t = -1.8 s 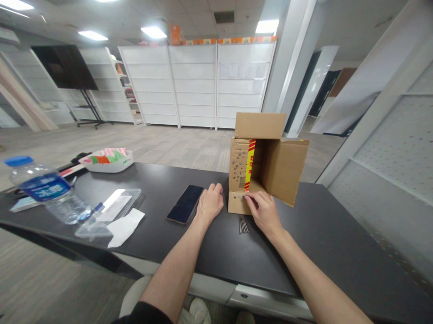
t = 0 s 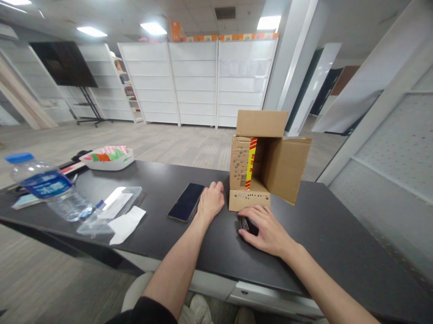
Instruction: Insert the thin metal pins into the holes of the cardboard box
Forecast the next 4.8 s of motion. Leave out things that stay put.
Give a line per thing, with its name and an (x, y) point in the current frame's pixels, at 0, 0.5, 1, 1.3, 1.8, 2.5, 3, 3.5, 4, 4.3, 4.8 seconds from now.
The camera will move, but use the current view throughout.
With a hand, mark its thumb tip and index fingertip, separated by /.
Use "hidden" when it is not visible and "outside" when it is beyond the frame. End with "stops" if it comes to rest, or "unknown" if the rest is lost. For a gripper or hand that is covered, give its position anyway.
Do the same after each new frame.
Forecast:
thin metal pin: hidden hidden hidden hidden hidden (242, 214) (254, 195) (251, 191) stops
right hand: (242, 230)/(239, 219) (243, 232)/(238, 219) (243, 232)/(238, 221) (245, 232)/(237, 221) (245, 227)/(238, 222) (247, 218)/(241, 217) (259, 199)/(253, 198) (255, 193)/(250, 192) (256, 194)/(251, 192) (256, 194)/(250, 192) (253, 196)/(247, 194)

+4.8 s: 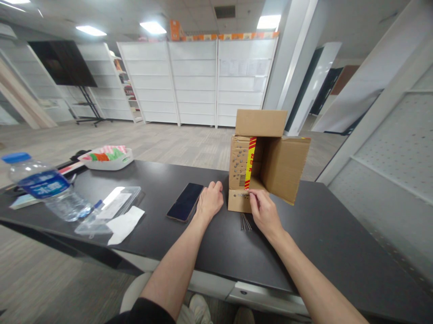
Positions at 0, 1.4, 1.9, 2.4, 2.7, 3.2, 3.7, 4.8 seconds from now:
right hand: (251, 196)/(246, 193) (249, 196)/(246, 196) (251, 197)/(248, 197) (251, 199)/(248, 200) (251, 203)/(247, 202) (245, 226)/(242, 219) (244, 229)/(240, 219) (243, 227)/(240, 222)

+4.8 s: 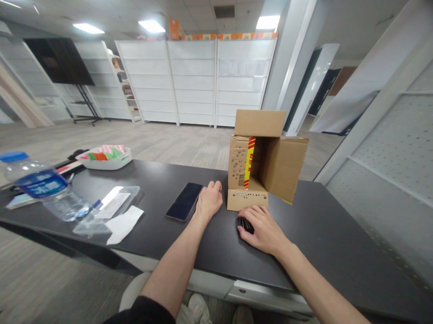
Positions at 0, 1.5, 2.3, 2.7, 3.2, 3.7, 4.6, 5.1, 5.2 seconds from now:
thin metal pin: hidden (245, 204) (255, 201) (256, 193) (256, 194) (253, 194) (247, 194) stops
right hand: (242, 227)/(239, 221) (248, 209)/(243, 207) (258, 206)/(254, 204) (260, 198)/(257, 195) (260, 197)/(256, 194) (258, 197)/(253, 194) (253, 199)/(245, 195) stops

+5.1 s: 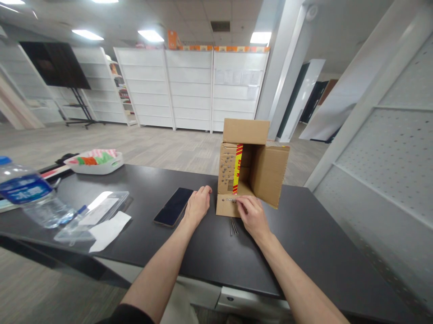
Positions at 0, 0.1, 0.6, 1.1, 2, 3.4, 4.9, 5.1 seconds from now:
right hand: (239, 204)/(234, 201) (240, 203)/(235, 203) (239, 202)/(236, 202) (240, 203)/(235, 202) (239, 234)/(228, 225) (233, 235)/(227, 226) stops

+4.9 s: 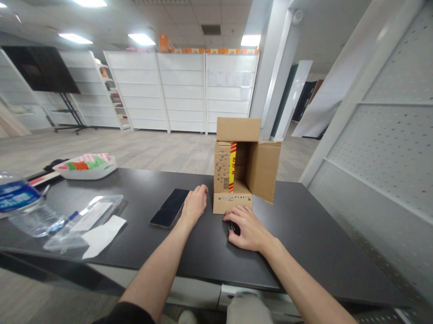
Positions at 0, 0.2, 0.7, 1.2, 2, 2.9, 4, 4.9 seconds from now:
thin metal pin: hidden hidden hidden (234, 204) (238, 195) (235, 195) stops
right hand: (233, 232)/(224, 224) (232, 230)/(225, 224) (229, 221)/(225, 222) (236, 206)/(231, 207) (242, 196)/(238, 195) (240, 197)/(236, 195) (238, 198)/(234, 197) (238, 199)/(233, 198)

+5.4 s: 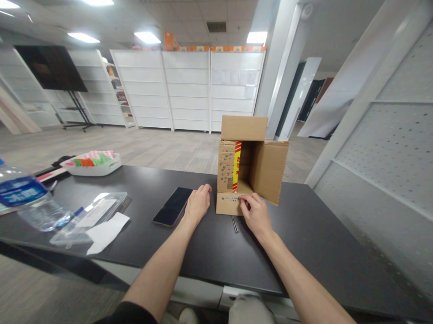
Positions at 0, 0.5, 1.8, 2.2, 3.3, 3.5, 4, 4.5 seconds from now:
thin metal pin: hidden hidden hidden hidden (236, 206) (240, 201) (245, 198) (243, 196)
right hand: (243, 201)/(238, 200) (240, 207)/(234, 205) (239, 225)/(229, 226) (237, 226)/(229, 230) (238, 209)/(238, 212) (240, 206)/(239, 206) (248, 200)/(248, 199) (248, 198)/(246, 196)

